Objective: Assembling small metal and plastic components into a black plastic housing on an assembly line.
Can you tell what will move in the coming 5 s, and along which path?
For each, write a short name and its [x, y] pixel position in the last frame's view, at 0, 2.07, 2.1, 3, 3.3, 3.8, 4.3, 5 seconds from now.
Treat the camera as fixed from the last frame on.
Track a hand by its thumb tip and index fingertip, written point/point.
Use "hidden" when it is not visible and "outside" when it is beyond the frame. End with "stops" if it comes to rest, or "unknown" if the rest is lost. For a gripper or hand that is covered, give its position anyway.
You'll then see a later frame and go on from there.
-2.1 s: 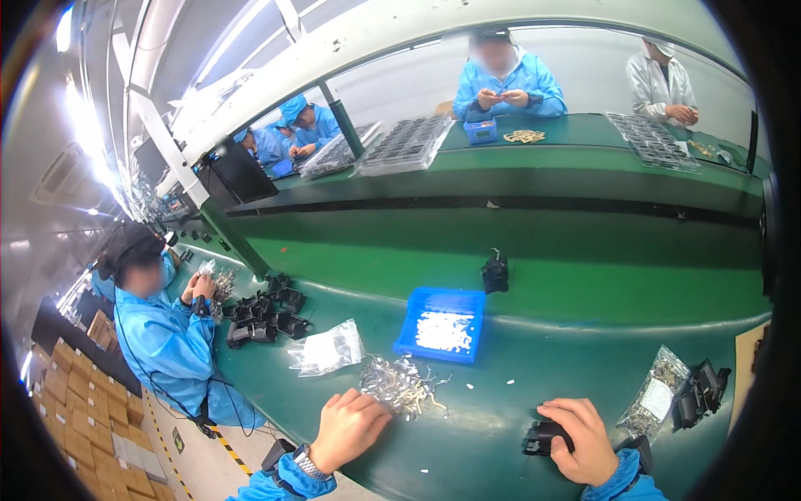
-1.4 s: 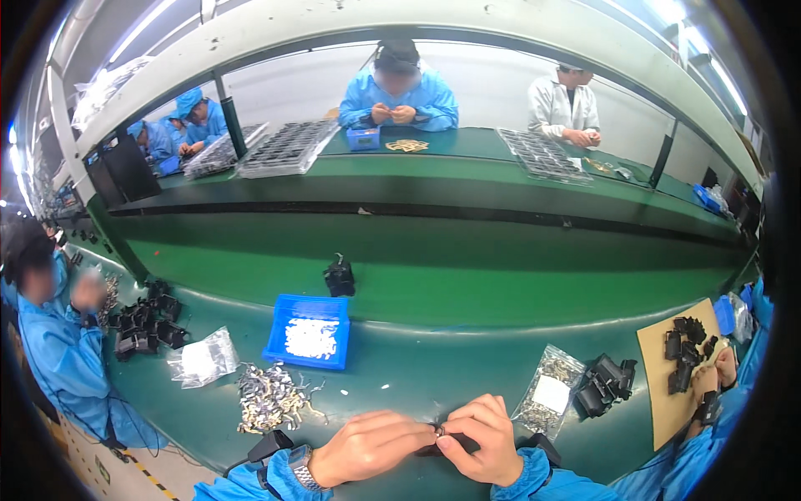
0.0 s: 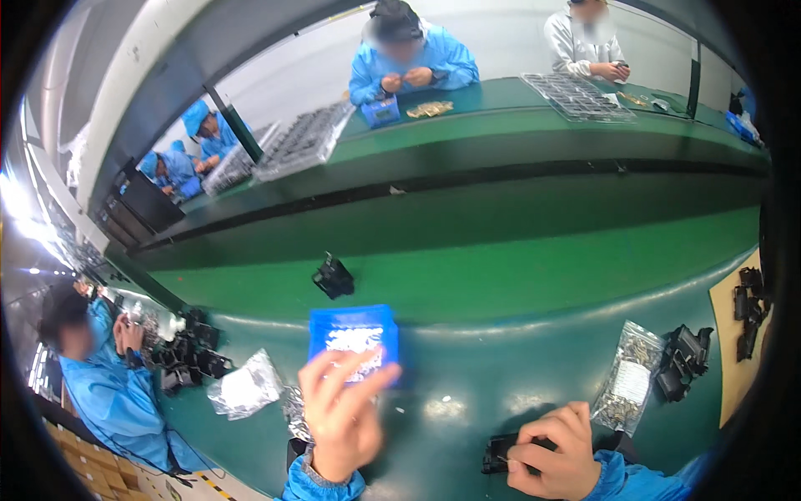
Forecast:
black plastic housing: [504, 453] [524, 451] [525, 451] [517, 450] [514, 449] [520, 452] [517, 464] [514, 473]
short wire with connector: hidden [508, 479] [509, 479] [493, 473] [494, 463] [497, 465] hidden hidden
left hand: [369, 393]/[390, 372] [487, 474]/[507, 446] [487, 474]/[508, 446] [485, 476]/[503, 446] [485, 469]/[485, 456] [480, 462]/[483, 459] [474, 461]/[480, 457] [472, 464]/[460, 464]
right hand: [516, 459]/[518, 456] [541, 492]/[523, 484] [542, 491]/[524, 483] [510, 481]/[501, 472] [509, 477]/[502, 467] [506, 474]/[504, 461] [505, 483]/[497, 445] [498, 485]/[496, 457]

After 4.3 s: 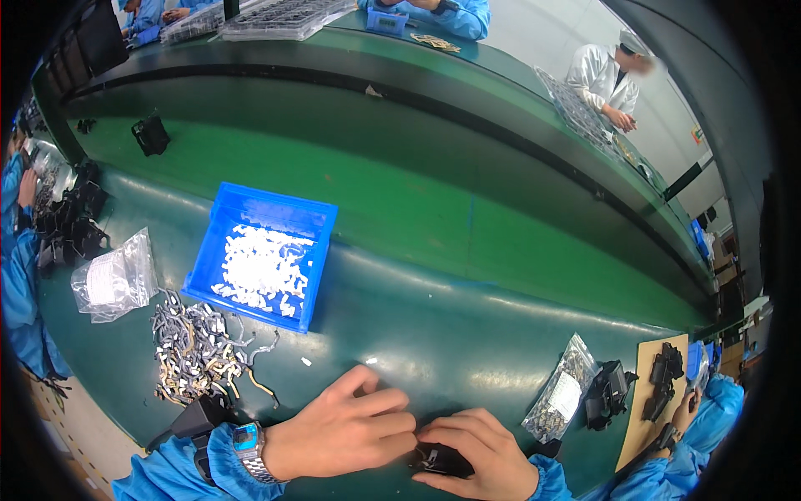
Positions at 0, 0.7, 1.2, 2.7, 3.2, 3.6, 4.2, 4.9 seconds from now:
black plastic housing: [442, 460] [441, 470] [441, 463] [434, 420] [391, 477] [466, 182] [446, 195] [446, 195]
left hand: [391, 446]/[399, 443] [391, 452]/[380, 450] [392, 431]/[407, 427] [418, 462]/[418, 452] [423, 441]/[434, 423] [419, 430]/[428, 410] [430, 432]/[425, 418] [398, 415]/[399, 411]
right hand: [425, 478]/[429, 436] [420, 481]/[429, 452] [423, 478]/[423, 454] [445, 475]/[441, 466] [444, 431]/[423, 391] [465, 218]/[484, 215] [480, 248]/[498, 201] [585, 377]/[601, 343]

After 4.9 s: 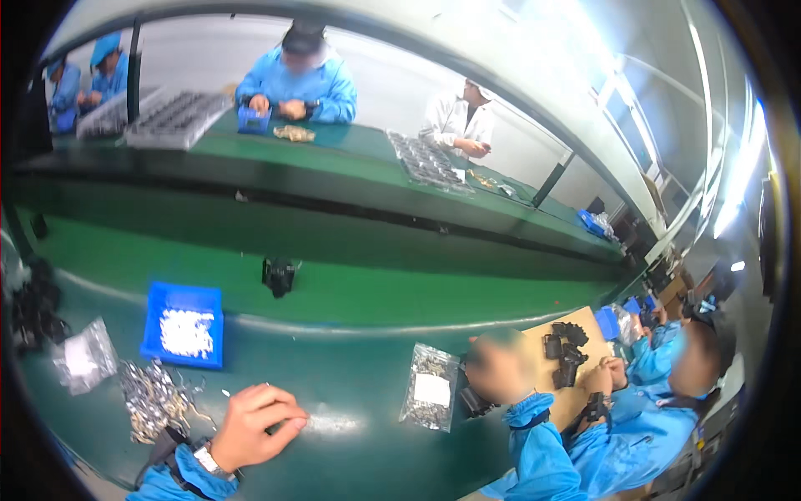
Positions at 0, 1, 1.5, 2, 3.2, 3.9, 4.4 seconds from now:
black plastic housing: [476, 397] [313, 439] [316, 430] [312, 439] hidden [305, 473] [305, 473]
short wire with connector: hidden hidden hidden [166, 379] [381, 455] [353, 421] [334, 427]
left hand: [303, 422]/[302, 419] [163, 443]/[162, 439] [185, 411]/[187, 401] [164, 388]/[163, 384] [337, 458]/[343, 441] [318, 440]/[329, 423] [325, 437]/[326, 425]
right hand: [471, 375]/[475, 345] [309, 470]/[302, 425] [325, 467]/[314, 452] [318, 469]/[318, 462] [351, 468]/[346, 462] [338, 447]/[340, 433] [340, 430]/[339, 426]

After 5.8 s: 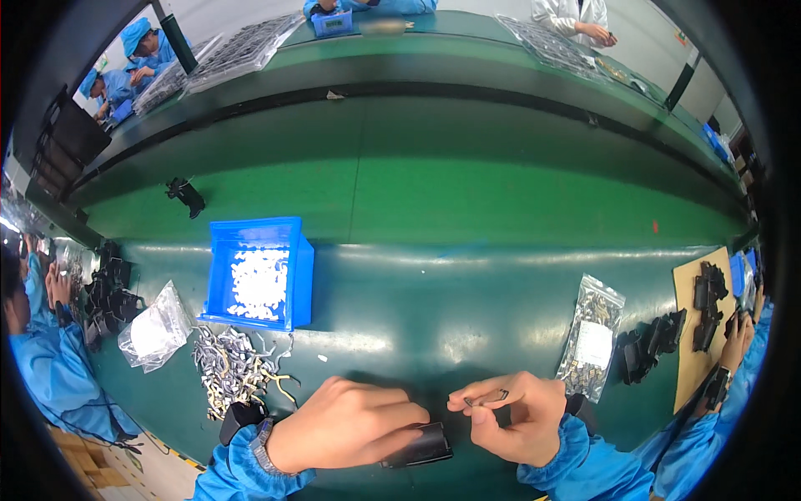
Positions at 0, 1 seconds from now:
left hand: [414, 433]/[421, 419] [438, 441]/[439, 416]
right hand: [465, 411]/[486, 405] [461, 449]/[473, 436]

